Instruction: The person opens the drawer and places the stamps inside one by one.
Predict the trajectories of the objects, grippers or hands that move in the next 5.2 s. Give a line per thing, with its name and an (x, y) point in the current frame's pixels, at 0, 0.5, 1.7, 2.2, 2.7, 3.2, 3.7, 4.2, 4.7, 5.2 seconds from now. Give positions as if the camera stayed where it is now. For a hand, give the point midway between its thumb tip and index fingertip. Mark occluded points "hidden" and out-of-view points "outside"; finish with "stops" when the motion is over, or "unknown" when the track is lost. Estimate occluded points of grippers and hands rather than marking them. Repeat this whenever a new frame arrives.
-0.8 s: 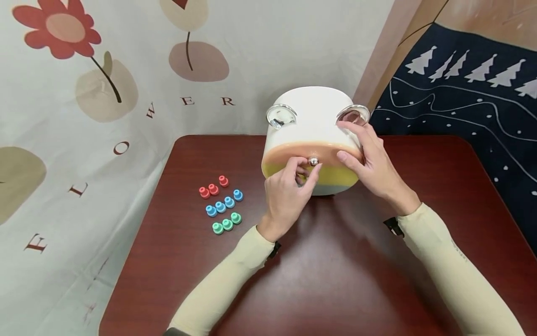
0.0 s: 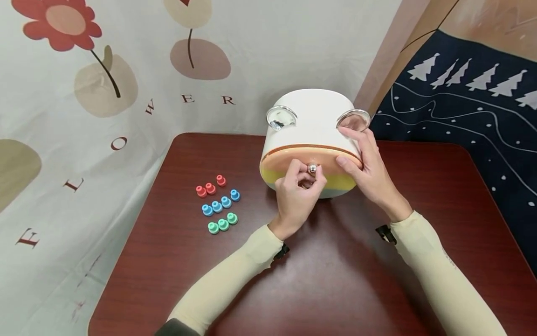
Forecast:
peach drawer with silver knob: (312, 160) (311, 169) (309, 179) stops
green stamp: (232, 218) (232, 218) (232, 218) (232, 218) (232, 218) (232, 218) (235, 218) (235, 218) (233, 211) (235, 190)
left hand: (307, 173) (305, 189) (304, 205) (292, 214) (250, 216) (229, 218) (225, 218) (225, 217) (222, 211) (225, 191)
right hand: (332, 144) (334, 145) (325, 157) (327, 157) stops

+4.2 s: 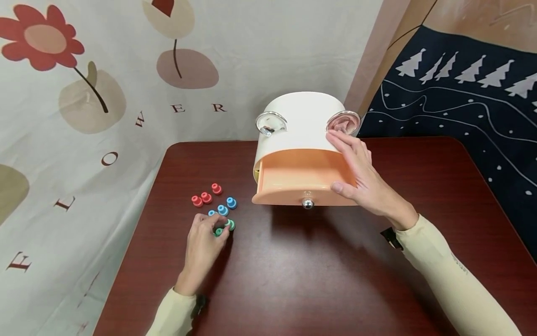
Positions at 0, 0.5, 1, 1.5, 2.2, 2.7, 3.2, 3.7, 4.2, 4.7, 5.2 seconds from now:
green stamp: (230, 225) (227, 219) (226, 198) (236, 177) (265, 169) (271, 174) stops
left hand: (220, 225) (216, 220) (216, 200) (223, 179) (255, 169) (263, 174) (264, 175) (232, 183) (208, 217) (208, 230) (214, 235)

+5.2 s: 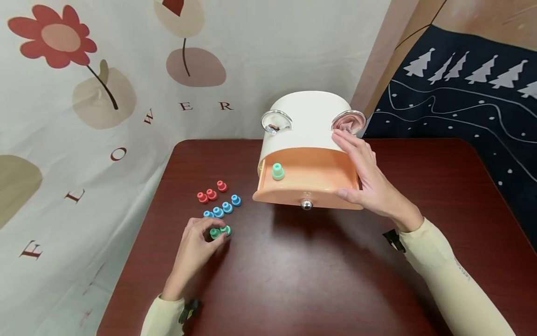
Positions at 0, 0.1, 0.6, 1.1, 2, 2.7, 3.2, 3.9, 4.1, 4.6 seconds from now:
green stamp: (226, 231) (225, 230) (227, 230) (227, 217) (264, 168) (298, 165) (300, 169) stops
left hand: (219, 231) (217, 231) (216, 231) (215, 215) (251, 167) (287, 163) (292, 169) (287, 171) (276, 167) (247, 178)

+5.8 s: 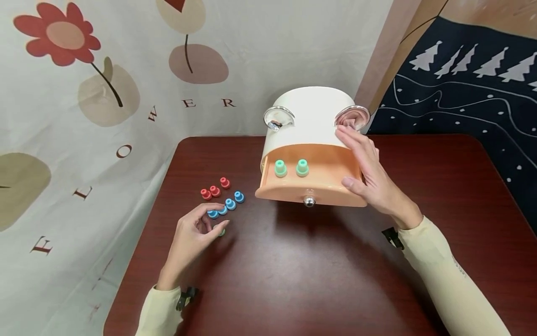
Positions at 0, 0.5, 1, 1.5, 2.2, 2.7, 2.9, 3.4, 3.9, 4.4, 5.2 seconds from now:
green stamp: (222, 231) (222, 231) (220, 229) (225, 227) (234, 196) (245, 183) (254, 179) (282, 173) (294, 174) stops
left hand: (218, 217) (211, 227) (210, 233) (215, 229) (221, 198) (232, 183) (240, 179) (267, 172) (281, 175) (286, 178) (270, 184)

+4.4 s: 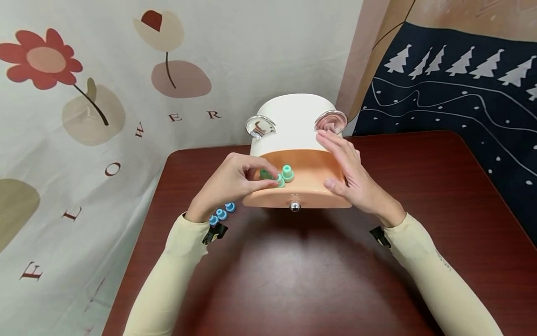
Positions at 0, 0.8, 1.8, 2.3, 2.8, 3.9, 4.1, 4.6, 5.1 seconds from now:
peach drawer with silver knob: (297, 186) (297, 186) (293, 185) (295, 181) (295, 167) (294, 162) stops
yellow drawer with silver knob: hidden hidden hidden hidden (307, 187) (298, 182) (298, 182) (298, 183) (295, 191)
left hand: (270, 184) (252, 191) (285, 211) (287, 202) (290, 183) (291, 189) (291, 188) (291, 189) (290, 207)

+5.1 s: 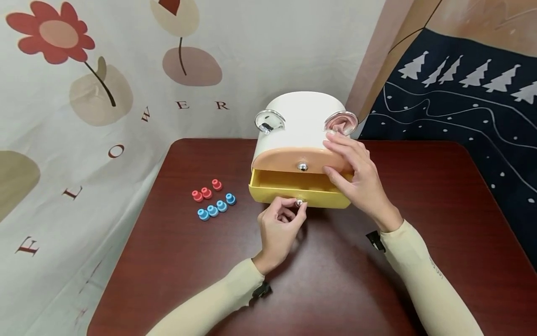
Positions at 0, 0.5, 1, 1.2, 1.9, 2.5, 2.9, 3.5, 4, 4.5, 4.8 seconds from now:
yellow drawer with silver knob: (300, 189) (300, 197) stops
blue stamp: (203, 214) (203, 214) (203, 214) (203, 214) (203, 214) (203, 214) (203, 214) (203, 215) (203, 211) (222, 192) (241, 185)
left hand: (295, 205) (294, 217) (294, 225) (293, 226) (234, 220) (190, 207) (196, 209) (192, 214) (191, 208) (209, 190) (229, 183)
right hand: (318, 158) (317, 168) (316, 174) (318, 175) (316, 185) (321, 184) (322, 180) stops

